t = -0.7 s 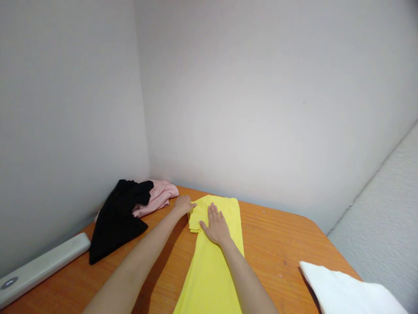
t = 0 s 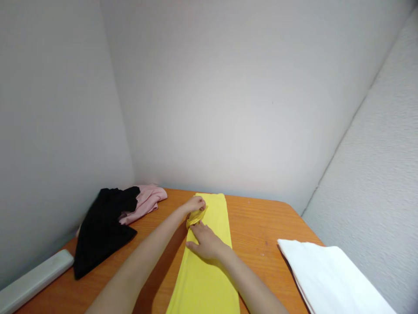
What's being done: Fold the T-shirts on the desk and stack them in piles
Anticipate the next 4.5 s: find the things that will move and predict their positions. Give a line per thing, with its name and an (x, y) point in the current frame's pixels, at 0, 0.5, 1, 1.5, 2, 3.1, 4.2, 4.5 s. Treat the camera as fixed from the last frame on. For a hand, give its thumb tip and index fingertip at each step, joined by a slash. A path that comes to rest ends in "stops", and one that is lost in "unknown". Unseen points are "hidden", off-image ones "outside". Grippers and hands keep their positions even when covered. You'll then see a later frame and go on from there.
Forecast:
yellow T-shirt: (208, 262) (210, 259) (210, 281) (210, 281) (210, 284) outside (230, 299) (340, 279)
left hand: (207, 204)/(206, 206) (209, 234)/(209, 220) (210, 237)/(208, 221) (197, 255)/(202, 240) outside outside (225, 260)/(221, 254) (306, 232)/(289, 219)
right hand: (188, 240)/(188, 229) (194, 207)/(193, 204) (195, 212)/(196, 204) (219, 306)/(220, 266) outside outside (274, 311)/outside outside

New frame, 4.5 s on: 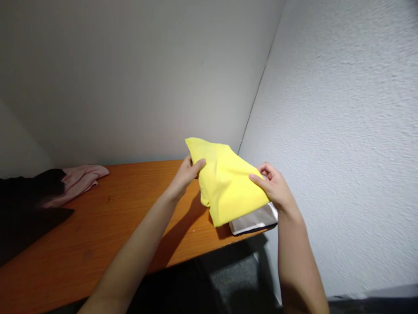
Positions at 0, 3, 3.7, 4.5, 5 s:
yellow T-shirt: (227, 181) (226, 188) (237, 195) stops
black printed T-shirt: (27, 209) (115, 230) (105, 250) (118, 276) (132, 243)
left hand: (207, 159)/(204, 157) (111, 241)/(122, 226) (112, 229)/(118, 226) unknown
right hand: (252, 175)/(258, 175) (212, 191)/(212, 187) (124, 241)/(117, 242) unknown

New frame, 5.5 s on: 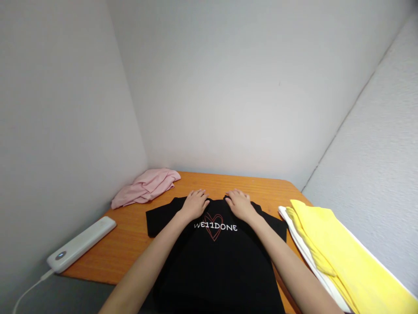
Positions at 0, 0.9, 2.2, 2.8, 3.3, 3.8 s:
black printed T-shirt: (217, 253) (216, 239) (216, 239) (227, 246) (206, 248) (205, 252)
left hand: (209, 203)/(210, 198) (211, 203)/(209, 191) (275, 297)/(274, 273) (280, 305)/(276, 284) (183, 280)/(181, 282) (168, 296)/(172, 290)
right hand: (228, 200)/(226, 196) (220, 202)/(219, 192) (248, 197)/(251, 194) (261, 195)/(264, 193) (201, 182)/(202, 176) (188, 193)/(191, 188)

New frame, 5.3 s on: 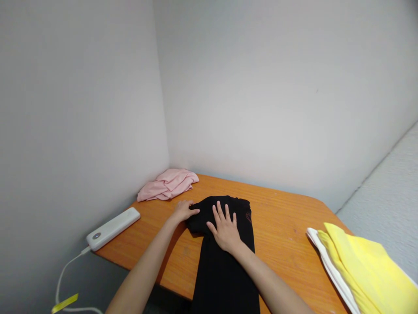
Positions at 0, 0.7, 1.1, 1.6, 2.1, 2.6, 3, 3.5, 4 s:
black printed T-shirt: (225, 253) (228, 249) (230, 247) (231, 266) (231, 266) (231, 266) (233, 268) (241, 282) (240, 289)
left hand: (199, 210)/(194, 209) (206, 196)/(205, 193) (233, 229)/(233, 221) (239, 248)/(238, 230) (240, 257)/(240, 235) (221, 254)/(226, 231) (216, 248)/(224, 230) (195, 300)/(229, 281) outside/(228, 294)

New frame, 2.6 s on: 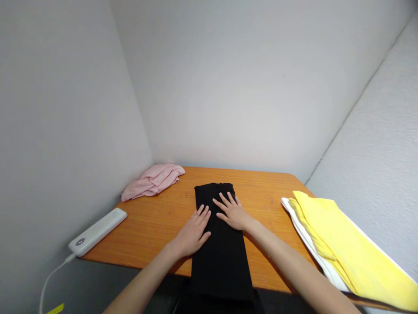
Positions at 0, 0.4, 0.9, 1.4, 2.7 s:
black printed T-shirt: (220, 242) (220, 243) (228, 253) (228, 259) (287, 225)
left hand: (209, 234)/(213, 214) (203, 229)/(210, 213) (189, 277)/(217, 254) (201, 288)/(217, 264) (258, 207)/(252, 202)
right hand: (217, 216)/(214, 202) (224, 222)/(220, 208) (278, 299)/(247, 271) (268, 291)/(248, 279) (305, 217)/(306, 220)

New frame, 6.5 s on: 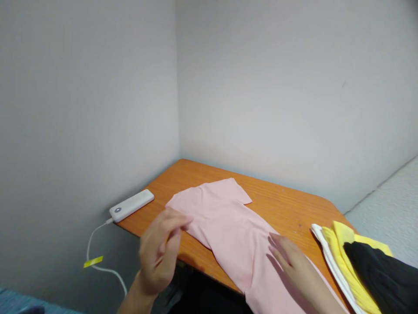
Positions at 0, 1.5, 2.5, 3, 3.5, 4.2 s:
pink T-shirt: (242, 240) (247, 274) hidden (273, 279) (247, 221) (235, 215)
right hand: (271, 250)/(268, 237) (227, 246)/(234, 250) unknown

